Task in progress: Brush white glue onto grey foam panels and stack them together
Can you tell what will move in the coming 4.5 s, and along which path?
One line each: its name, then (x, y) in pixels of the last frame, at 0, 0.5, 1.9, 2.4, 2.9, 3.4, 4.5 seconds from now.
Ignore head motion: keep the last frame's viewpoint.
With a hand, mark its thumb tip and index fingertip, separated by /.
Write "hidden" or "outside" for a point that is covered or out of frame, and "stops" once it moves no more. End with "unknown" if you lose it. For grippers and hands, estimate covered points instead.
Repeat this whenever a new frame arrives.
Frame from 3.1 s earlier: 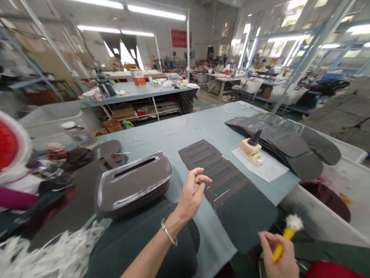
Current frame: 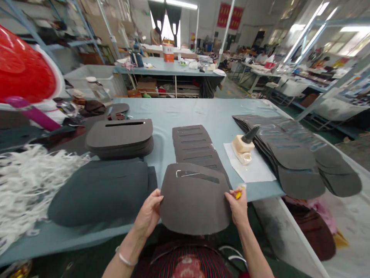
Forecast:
yellow-handled glue brush: (240, 192) (241, 186) (237, 184) (242, 187) (241, 186) (241, 187) (213, 191)
grey slotted foam panel: (195, 198) (207, 202) (208, 202) (210, 205) stops
left hand: (165, 197)/(164, 198) (185, 207)/(182, 211) (183, 210)/(183, 203) (185, 213)/(184, 206) (184, 215)/(183, 208) (185, 214)/(184, 207) (190, 213)/(188, 199)
right hand: (227, 192)/(235, 192) (233, 190)/(234, 190) (231, 189)/(233, 188) (234, 193)/(235, 192) (233, 193)/(235, 192) (234, 193)/(235, 192) (213, 191)/(212, 191)

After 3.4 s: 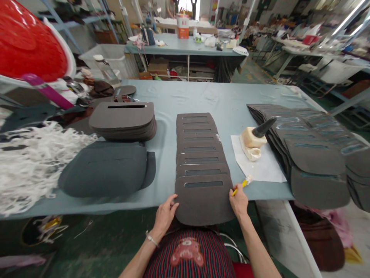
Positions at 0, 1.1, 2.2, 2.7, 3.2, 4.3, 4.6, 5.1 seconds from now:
yellow-handled glue brush: (242, 185) (208, 186) (251, 177) (268, 154) (264, 167) (186, 181) (222, 177) (223, 172)
left hand: (177, 203)/(178, 196) (182, 202)/(182, 190) (183, 200)/(182, 190) (181, 197)/(178, 203) (179, 195)/(177, 190) (179, 193)/(180, 185) (179, 193)/(180, 185) (180, 186)/(181, 180)
right hand: (233, 190)/(234, 189) (207, 186)/(207, 186) (253, 175)/(251, 176) (268, 151)/(267, 153) (262, 165)/(261, 165) (187, 180)/(188, 181) (218, 175)/(219, 176) (218, 171)/(218, 172)

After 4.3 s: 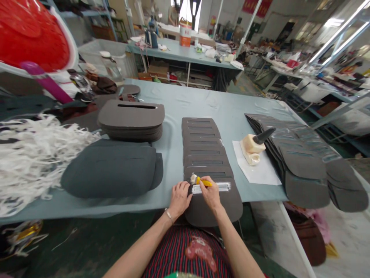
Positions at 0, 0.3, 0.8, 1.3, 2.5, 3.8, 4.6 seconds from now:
yellow-handled glue brush: (201, 181) (231, 179) (232, 175) (209, 174) (199, 181) (203, 194) (195, 162)
left hand: (190, 194)/(191, 186) (191, 193)/(192, 186) (191, 187)/(192, 181) (191, 188)/(191, 181) (192, 198)/(194, 189) (191, 206)/(192, 196) (188, 174)/(189, 168)
right hand: (202, 181)/(202, 181) (228, 176)/(228, 178) (227, 173)/(226, 174) (210, 174)/(209, 174) (204, 181)/(201, 180) (212, 193)/(209, 192) (199, 162)/(197, 163)

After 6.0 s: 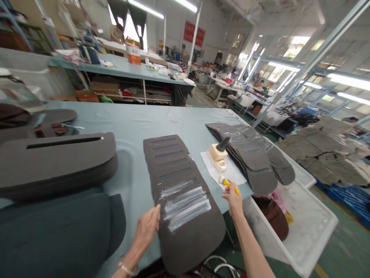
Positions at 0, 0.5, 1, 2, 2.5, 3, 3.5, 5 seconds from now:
yellow-handled glue brush: (228, 184) (234, 166) (234, 168) (200, 176) (170, 185) (167, 192) (197, 179) (171, 170)
right hand: (231, 184)/(228, 181) (233, 164)/(233, 164) (232, 167)/(232, 167) (199, 175)/(199, 176) (173, 183)/(173, 185) (171, 189)/(171, 191) (198, 178)/(198, 179) (173, 168)/(173, 170)

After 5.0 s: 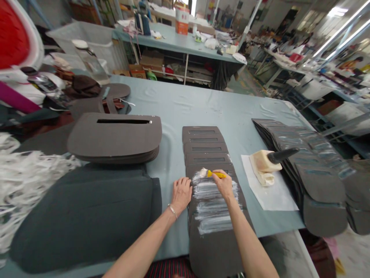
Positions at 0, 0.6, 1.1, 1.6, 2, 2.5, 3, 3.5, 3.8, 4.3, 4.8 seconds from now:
yellow-handled glue brush: (212, 174) (238, 171) (240, 173) (232, 175) (223, 180) (238, 177) (205, 175) (200, 167) (235, 163) (294, 191) (287, 188)
left hand: (191, 188)/(193, 182) (191, 187)/(194, 182) (191, 187)/(193, 182) (190, 187)/(192, 181) (192, 195)/(196, 189) (190, 190)/(194, 186) (187, 188)/(193, 181) (191, 179)/(195, 174) (191, 179)/(195, 174) (182, 175)/(180, 174) (185, 181)/(183, 178)
right hand: (215, 174)/(213, 174) (237, 171)/(235, 172) (237, 171)/(235, 172) (230, 174)/(228, 174) (223, 180)/(221, 179) (233, 176)/(232, 175) (211, 173)/(209, 173) (207, 165)/(204, 165) (236, 162)/(234, 163) (297, 191)/(290, 193) (288, 187)/(286, 187)

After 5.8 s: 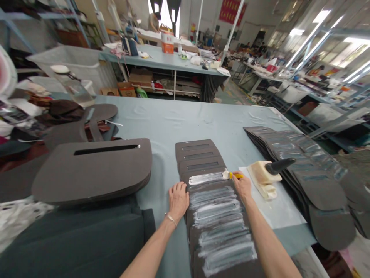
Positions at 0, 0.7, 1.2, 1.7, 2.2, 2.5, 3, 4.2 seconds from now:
yellow-handled glue brush: (232, 175) (233, 175) (227, 175) (201, 186) (233, 181) (218, 186) (214, 169) (268, 186)
left hand: (186, 193)/(188, 186) (186, 193)/(188, 186) (184, 199)/(188, 192) (183, 201)/(187, 192) (185, 200)/(188, 192) (186, 199)/(189, 192) (184, 185)/(186, 179) (181, 174)/(181, 169)
right hand: (232, 174)/(231, 175) (234, 174)/(233, 174) (228, 175)/(226, 174) (203, 184)/(202, 183) (232, 180)/(232, 180) (225, 183)/(223, 183) (214, 170)/(213, 170) (269, 185)/(267, 186)

